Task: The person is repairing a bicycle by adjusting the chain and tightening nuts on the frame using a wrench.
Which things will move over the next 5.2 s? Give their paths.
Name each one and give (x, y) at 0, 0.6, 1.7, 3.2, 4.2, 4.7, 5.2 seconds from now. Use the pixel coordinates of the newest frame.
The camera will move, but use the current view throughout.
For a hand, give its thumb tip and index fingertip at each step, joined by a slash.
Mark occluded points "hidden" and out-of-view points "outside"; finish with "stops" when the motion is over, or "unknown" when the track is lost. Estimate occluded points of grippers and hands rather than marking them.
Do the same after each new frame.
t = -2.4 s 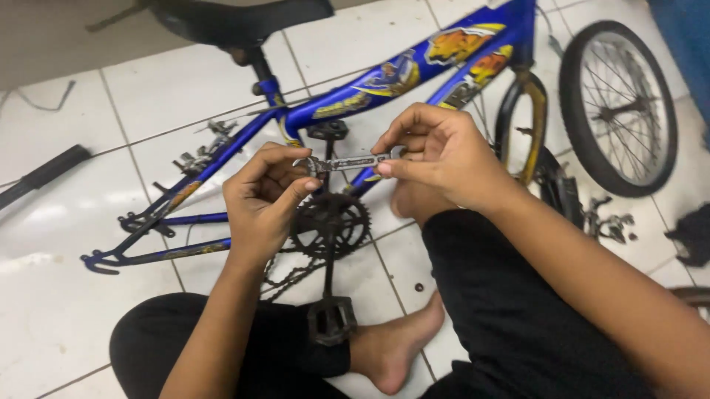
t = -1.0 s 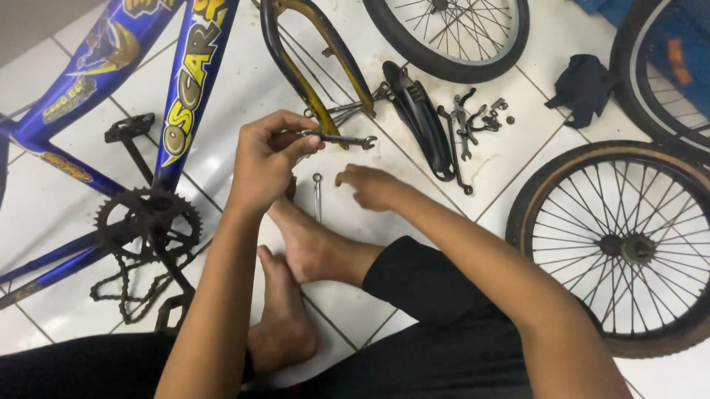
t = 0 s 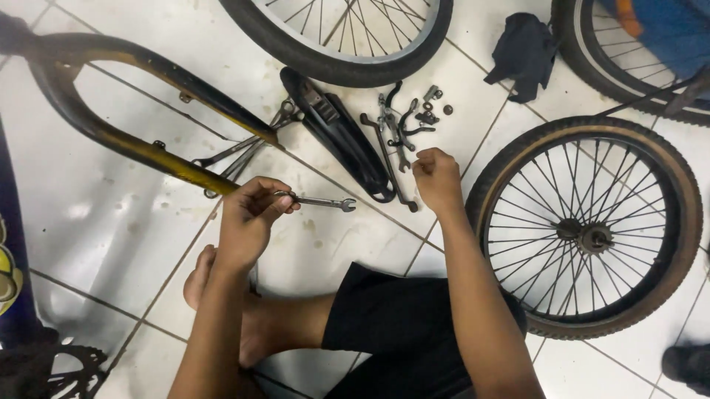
silver open-end wrench: (316, 202) (346, 185) (198, 243) hidden hidden hidden hidden
dark steel wrench: (402, 155) (413, 161) (258, 246) outside outside outside outside
left hand: (289, 201)/(288, 191) (322, 183)/(323, 176) (166, 251)/(166, 243) outside outside outside outside
right hand: (415, 168)/(417, 159) (412, 174)/(417, 172) (266, 266)/(262, 260) outside outside outside outside

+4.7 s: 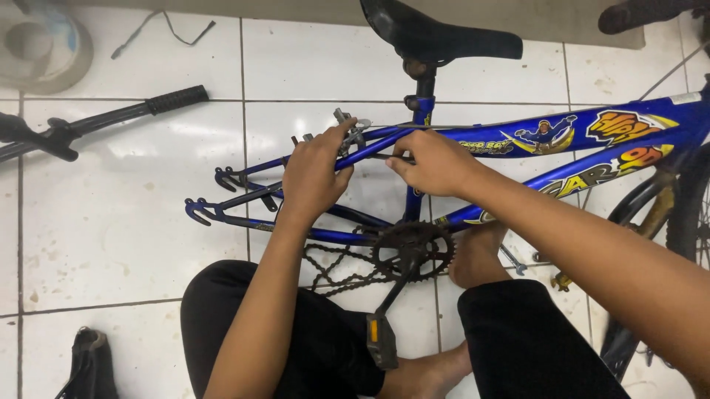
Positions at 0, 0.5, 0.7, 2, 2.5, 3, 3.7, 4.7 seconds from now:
dark steel wrench: (388, 157) (391, 151) (397, 152) (402, 149) (403, 149) (396, 158) (398, 157) (352, 180)
left hand: (346, 163)/(354, 118) (342, 165)/(348, 120) (340, 163)/(348, 119) (341, 170)/(349, 119) (342, 169)/(350, 119) (343, 169)/(350, 121) (343, 172)/(351, 122) (333, 175)/(348, 122)
right hand: (397, 162)/(398, 163) (383, 160)/(384, 150) (377, 151)/(378, 151) (398, 148)/(396, 145) (404, 147)/(399, 143) (390, 161)/(388, 159) (388, 158)/(387, 156) (350, 187)/(343, 178)

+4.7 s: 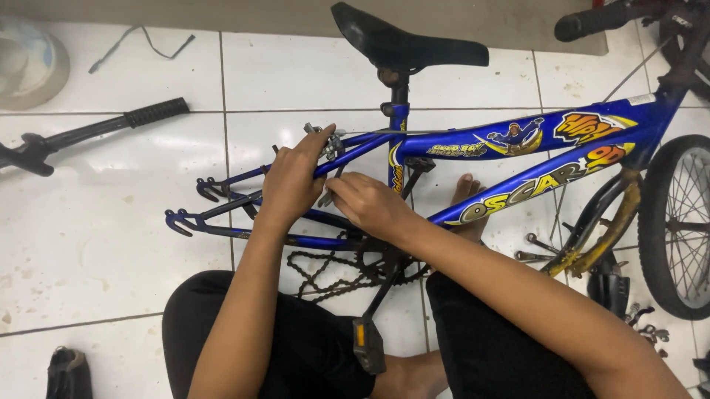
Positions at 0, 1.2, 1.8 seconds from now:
dark steel wrench: (334, 183) (361, 174) (350, 188)
right hand: (332, 190)/(325, 181) (354, 175)/(349, 169) (346, 197)/(341, 186)

